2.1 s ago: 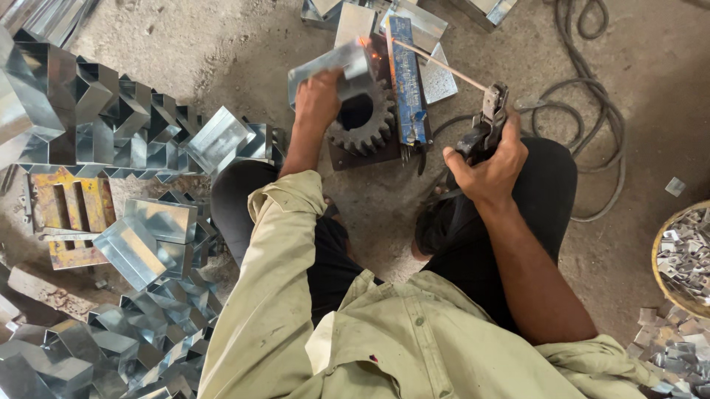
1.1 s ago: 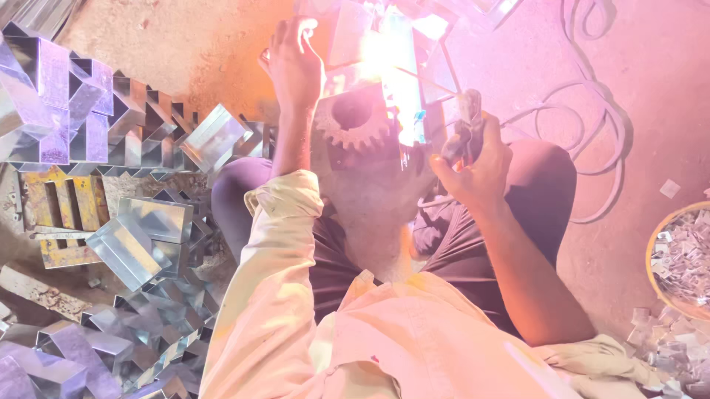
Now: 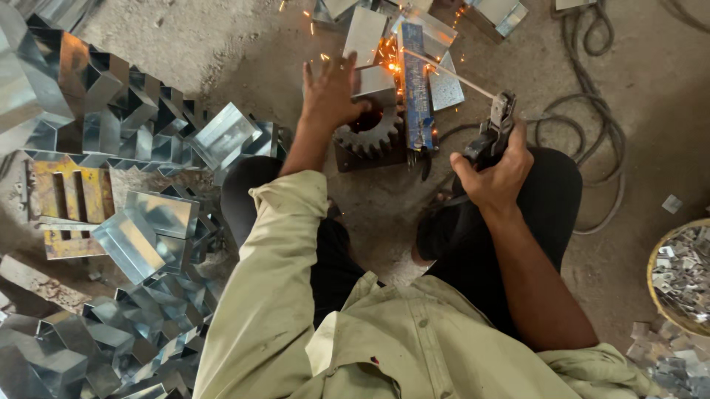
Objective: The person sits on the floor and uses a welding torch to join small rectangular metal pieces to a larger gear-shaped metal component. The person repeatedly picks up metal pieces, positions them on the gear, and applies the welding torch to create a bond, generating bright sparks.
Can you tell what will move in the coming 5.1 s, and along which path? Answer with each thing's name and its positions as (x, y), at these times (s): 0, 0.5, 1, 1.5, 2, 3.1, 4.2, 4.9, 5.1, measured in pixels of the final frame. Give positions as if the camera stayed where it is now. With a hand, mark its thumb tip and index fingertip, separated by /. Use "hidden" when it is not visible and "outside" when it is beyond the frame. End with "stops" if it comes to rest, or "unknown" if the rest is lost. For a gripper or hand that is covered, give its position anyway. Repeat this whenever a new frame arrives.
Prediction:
welding electrode holder with rod: (495, 131) (491, 132) (482, 135) (483, 133) (496, 129) (510, 128) (463, 127) (478, 119) (466, 128)
folded sheet metal box: (355, 84) (354, 67) (352, 62) (351, 62) (352, 61) hidden hidden hidden hidden
folded sheet metal box: (130, 246) (130, 246) (130, 246) (130, 246) (130, 246) (130, 246) (134, 223) (351, 80) (340, 74)
left hand: (363, 93)/(348, 52) (350, 62)/(346, 62) (347, 63)/(348, 69) stops
right hand: (457, 151)/(497, 119) (453, 152)/(495, 120) (450, 156)/(488, 117) (449, 154)/(480, 124) (456, 151)/(491, 123) (473, 141)/(515, 119) (427, 144)/(470, 108) (440, 144)/(494, 103) (431, 150)/(485, 104)

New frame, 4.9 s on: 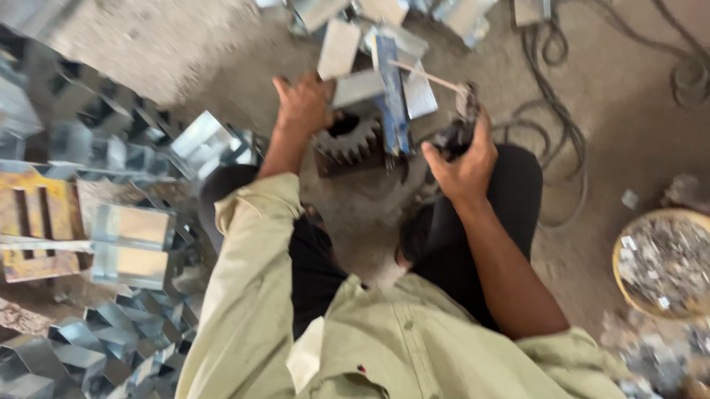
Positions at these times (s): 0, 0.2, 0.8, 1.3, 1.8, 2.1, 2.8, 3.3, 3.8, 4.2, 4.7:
welding electrode holder with rod: (461, 122) (451, 131) (447, 141) (451, 139) (463, 137) (471, 135) (449, 141) (445, 136) stops
folded sheet metal box: (342, 92) (331, 87) (334, 97) (339, 99) (339, 99) (344, 93) (328, 87) stops
left hand: (337, 118)/(334, 84) (321, 110)/(322, 84) (322, 101)/(313, 62) (286, 72)/(279, 41) (282, 73)/(271, 38) (350, 115)/(339, 76) (329, 91)/(333, 92) stops
right hand: (428, 148)/(475, 106) (420, 153)/(467, 107) (417, 162)/(459, 113) (421, 160)/(453, 109) (429, 157)/(472, 115) (436, 156)/(486, 113) (420, 162)/(460, 118) (416, 157)/(454, 112) stops

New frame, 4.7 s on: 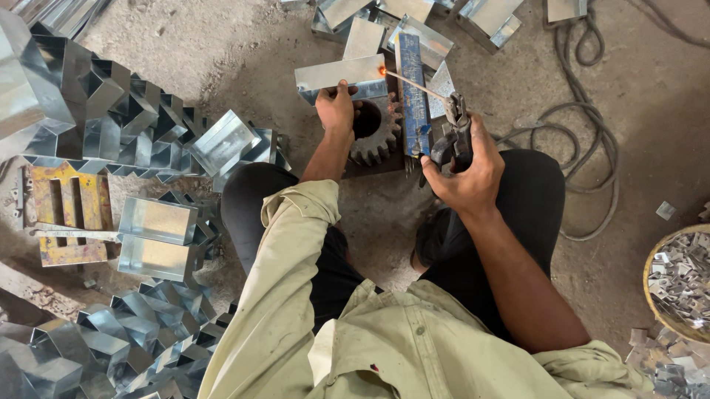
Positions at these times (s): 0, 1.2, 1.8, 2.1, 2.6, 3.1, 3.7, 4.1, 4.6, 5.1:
welding electrode holder with rod: (457, 133) (476, 129) (480, 129) (482, 131) (468, 143) (462, 139) (461, 136) (461, 133) (477, 128) (480, 132)
folded sheet metal box: (341, 79) (341, 79) (339, 91) (343, 89) (341, 95) (349, 88) (349, 88) (349, 88) (349, 88) (355, 66)
left hand: (342, 80)/(345, 86) (342, 82)/(348, 88) (356, 117)/(361, 110) (355, 89)/(364, 73) (357, 84)/(362, 70) (319, 44)/(324, 26) (296, 40)/(300, 26) (302, 41)/(305, 27) (300, 54)/(301, 24) (360, 85)/(342, 69)
right hand: (425, 155)/(465, 110) (440, 152)/(489, 108) (443, 151)/(493, 110) (444, 152)/(495, 114) (434, 163)/(479, 119) (431, 160)/(474, 114) (430, 157)/(467, 115) (430, 153)/(457, 123) (441, 152)/(490, 109) (444, 154)/(493, 112)

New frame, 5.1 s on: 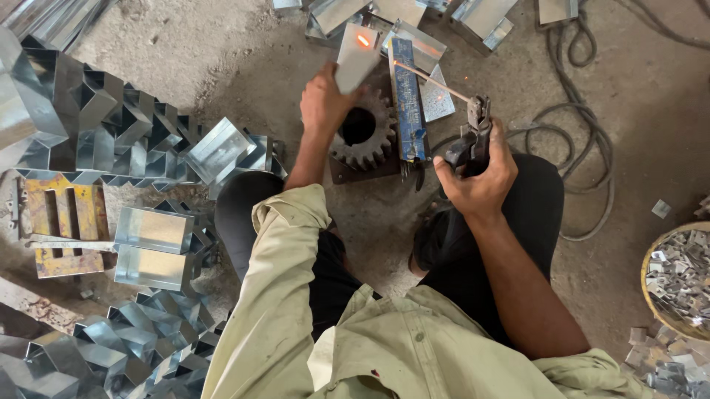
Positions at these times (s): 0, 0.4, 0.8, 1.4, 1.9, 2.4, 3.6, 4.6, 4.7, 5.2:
welding electrode holder with rod: (475, 135) (470, 140) (467, 143) (471, 144) (468, 144) (475, 135) (483, 139) (453, 128) (452, 128) (453, 138)
folded sheet metal box: (351, 71) (348, 87) (344, 86) (345, 86) (349, 86) (347, 83) hidden hidden hidden hidden
folded sheet metal box: (220, 150) (220, 150) (220, 150) (220, 150) (220, 150) (220, 150) (220, 150) (220, 150) (146, 164) (181, 156)
left hand: (356, 89)/(337, 74) (344, 86)/(336, 83) (343, 84)/(337, 93) (330, 82)/(325, 90) (320, 78)/(317, 87) (320, 79)/(316, 85) (238, 69)/(222, 49) (236, 197)/(235, 187) (239, 190)/(237, 180) (224, 181)/(226, 174)
right hand: (440, 158)/(487, 115) (436, 161)/(484, 115) (435, 166)/(479, 121) (439, 165)/(465, 123) (438, 166)/(465, 128) (443, 159)/(469, 131) (448, 156)/(490, 133) (426, 143)/(466, 108) (425, 144)/(459, 114) (418, 155)/(455, 123)

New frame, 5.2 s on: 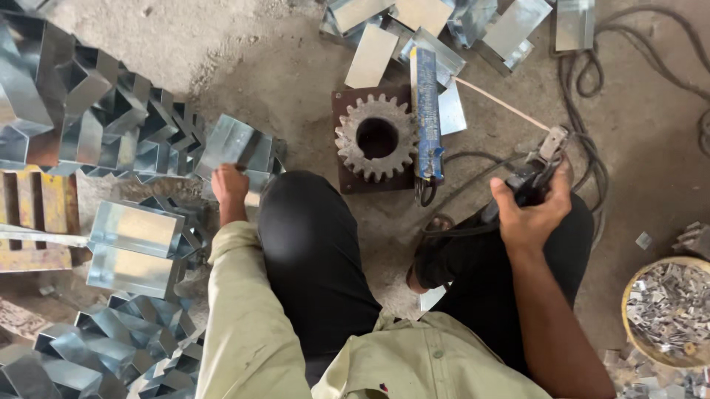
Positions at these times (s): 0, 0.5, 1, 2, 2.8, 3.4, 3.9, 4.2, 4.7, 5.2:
welding electrode holder with rod: (537, 168) (530, 158) (520, 168) (519, 163) (524, 161) (535, 159) (532, 163) (523, 168) (513, 163) (521, 159)
folded sheet metal box: (231, 149) (366, 65) (391, 103) (389, 104) (389, 104) (389, 104) (381, 79) (369, 80) stops
left hand: (241, 172)/(243, 165) (353, 96)/(326, 53) (378, 122)/(379, 87) (330, 36)/(331, 37) (344, 37)/(346, 36) (377, 69)/(368, 49) (384, 79)/(370, 77) (363, 82)/(360, 80) (367, 82)/(368, 85) (366, 82)/(366, 83)
right hand: (495, 180)/(541, 153) (487, 174)/(531, 145) (481, 184)/(537, 146) (479, 179)/(530, 146) (486, 178)/(520, 151) (490, 176)/(540, 146) (489, 180)/(546, 144) (481, 184)/(541, 147) (474, 179)/(525, 141) (478, 175)/(522, 146)

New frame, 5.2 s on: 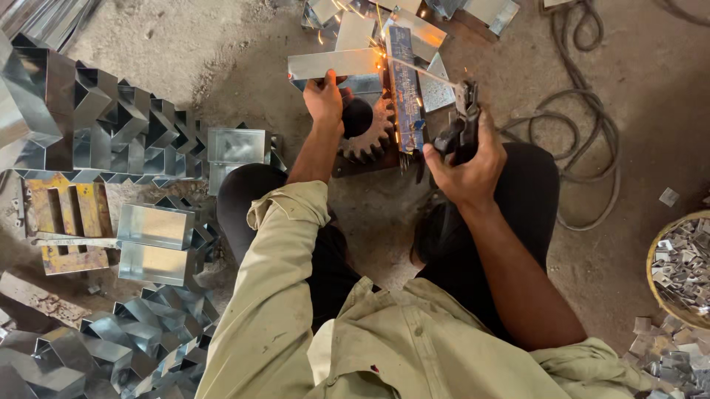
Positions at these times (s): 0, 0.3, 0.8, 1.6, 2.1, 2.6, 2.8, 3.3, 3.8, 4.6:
welding electrode holder with rod: (465, 121) (462, 117) (464, 117) (487, 110) (487, 111) (479, 115) (466, 120) (461, 122) (463, 121) (477, 116)
folded sheet metal box: (335, 69) (334, 68) (338, 69) (338, 68) (342, 86) (330, 82) (331, 93) (336, 91) (342, 92) (342, 92)
left hand: (331, 71)/(332, 73) (330, 70)/(331, 73) (331, 71)/(336, 74) (332, 70)/(334, 73) (350, 80)/(347, 83) (332, 75)/(340, 70) (339, 79)/(346, 77) (314, 64)/(323, 49) (313, 52)/(318, 39) (319, 57)/(307, 33)
right hand: (427, 144)/(464, 108) (426, 144)/(467, 102) (428, 142)/(459, 107) (446, 133)/(480, 104) (445, 134)/(484, 98) (440, 139)/(484, 97) (431, 144)/(469, 102) (425, 148)/(466, 101) (430, 146)/(453, 115) (438, 140)/(475, 100)

